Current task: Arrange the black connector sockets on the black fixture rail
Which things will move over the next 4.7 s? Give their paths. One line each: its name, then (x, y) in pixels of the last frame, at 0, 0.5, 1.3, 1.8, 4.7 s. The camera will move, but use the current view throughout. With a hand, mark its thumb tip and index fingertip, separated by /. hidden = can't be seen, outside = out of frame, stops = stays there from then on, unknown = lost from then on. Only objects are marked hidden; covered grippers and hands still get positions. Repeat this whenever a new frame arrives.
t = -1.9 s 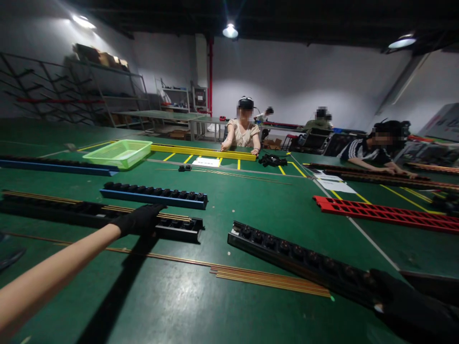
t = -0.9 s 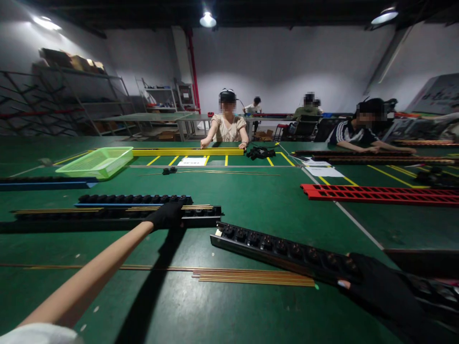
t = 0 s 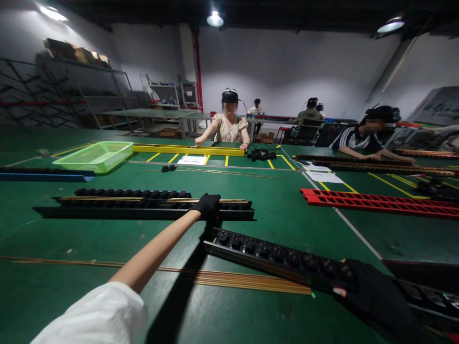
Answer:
black fixture rail with connector sockets: (351, 280) (351, 270) (343, 258) (321, 257) (306, 255)
black socket rail with brass rods: (149, 208) (162, 209) (169, 213) (169, 213) (169, 208)
left hand: (217, 218)/(220, 203) (234, 221)/(237, 206) (238, 222)/(239, 206) (237, 222)/(238, 206) (169, 211)/(136, 204)
right hand: (338, 283)/(338, 263) (327, 272)/(331, 251) (318, 261)/(324, 244) (302, 262)/(308, 242) (292, 262)/(295, 239)

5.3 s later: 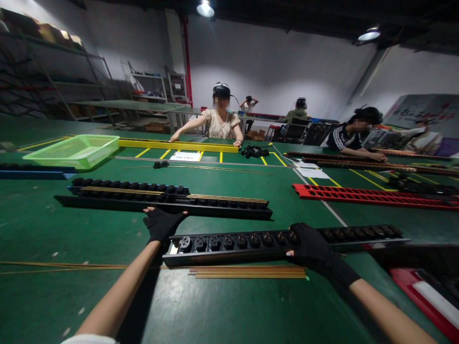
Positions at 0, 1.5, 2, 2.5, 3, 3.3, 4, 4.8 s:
black fixture rail with connector sockets: (298, 245) (314, 257) (318, 262) (311, 262) (305, 264) stops
bunch of long brass rods: (93, 267) (93, 267) (93, 267) (93, 267) (111, 294) (108, 301) (108, 302) (115, 292)
left hand: (187, 211)/(149, 207) (163, 240)/(173, 238) (163, 261)/(167, 251) (155, 285)/(160, 265) (160, 290)/(166, 282) (158, 301)/(165, 292) (160, 306)/(168, 295) (156, 293)/(160, 276)
right hand: (288, 251)/(290, 230) (291, 259)/(292, 237) (289, 263)/(292, 242) (290, 264)/(293, 242) (287, 305)/(280, 286) (260, 301)/(259, 275) (245, 315)/(248, 279) (276, 273)/(273, 266)

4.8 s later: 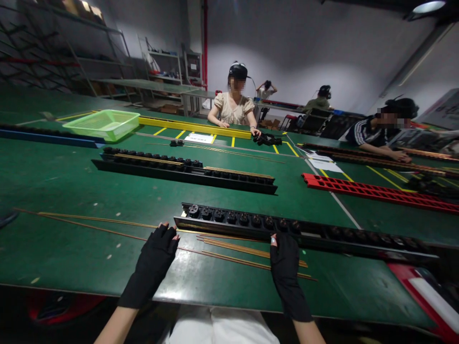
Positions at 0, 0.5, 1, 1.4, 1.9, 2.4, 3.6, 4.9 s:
left hand: (173, 242)/(176, 231) (168, 254)/(172, 241) (166, 256)/(172, 243) (167, 254)/(173, 241) (164, 259)/(176, 245) (183, 235)/(186, 231) (195, 252)/(197, 248) (224, 264)/(236, 256)
right hand: (276, 241)/(273, 236) (262, 256)/(262, 247) (260, 274)/(266, 245) (265, 275)/(269, 253) (271, 274)/(269, 271) (274, 249)/(272, 250) (259, 258)/(254, 258) (246, 262)/(241, 257)

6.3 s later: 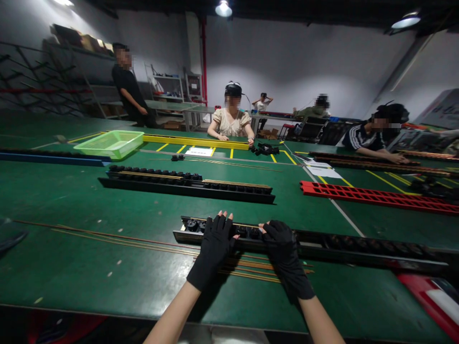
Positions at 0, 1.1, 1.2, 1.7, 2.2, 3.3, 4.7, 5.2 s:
short brass rod: (247, 226) (252, 280) (251, 277) (250, 273) (249, 270) (244, 250) (251, 228) (249, 226)
left hand: (236, 234)/(232, 217) (226, 282)/(234, 278) (226, 281)/(234, 277) (225, 275)/(232, 268) (227, 278)/(233, 269) (218, 252)/(226, 240) (227, 226)/(225, 211) (229, 226)/(224, 212)
right hand: (265, 230)/(260, 228) (274, 284)/(271, 278) (274, 280)/(271, 276) (262, 263)/(258, 265) (262, 268)/(257, 266) (259, 253)/(254, 246) (261, 237)/(254, 233) (258, 231)/(255, 226)

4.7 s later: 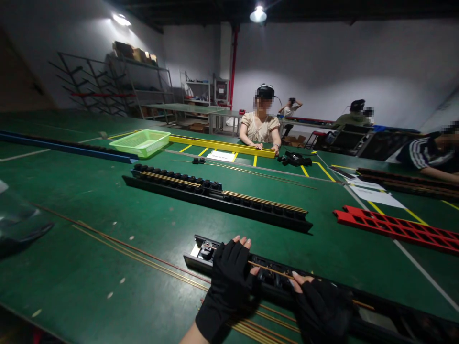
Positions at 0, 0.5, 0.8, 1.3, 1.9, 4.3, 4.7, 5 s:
short brass rod: (285, 275) (283, 271) (281, 270) (278, 267) (276, 265) (276, 270) (284, 267) (285, 264)
left hand: (252, 266)/(251, 244) (253, 263)/(249, 242) (254, 261)/(249, 242) (251, 258)/(248, 241) (247, 255)/(247, 241) unknown
right hand: (298, 289)/(288, 282) (296, 282)/(291, 271) (295, 280)/(289, 270) (296, 277)/(289, 267) (285, 273)/(285, 253) (273, 261)/(278, 271) (275, 261)/(275, 269) (272, 260)/(273, 269)

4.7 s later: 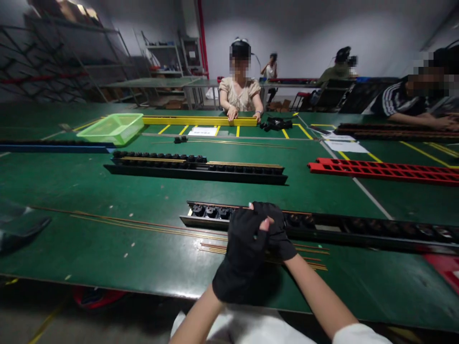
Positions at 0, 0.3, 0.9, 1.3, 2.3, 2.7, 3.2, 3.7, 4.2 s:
short brass rod: (262, 209) (263, 207) (261, 209) (259, 208) (257, 209) (253, 209) (250, 208) stops
right hand: (254, 206)/(256, 213) (253, 207)/(254, 213) (252, 206)/(254, 212) (255, 207)/(255, 207) (271, 205)/(271, 212) stops

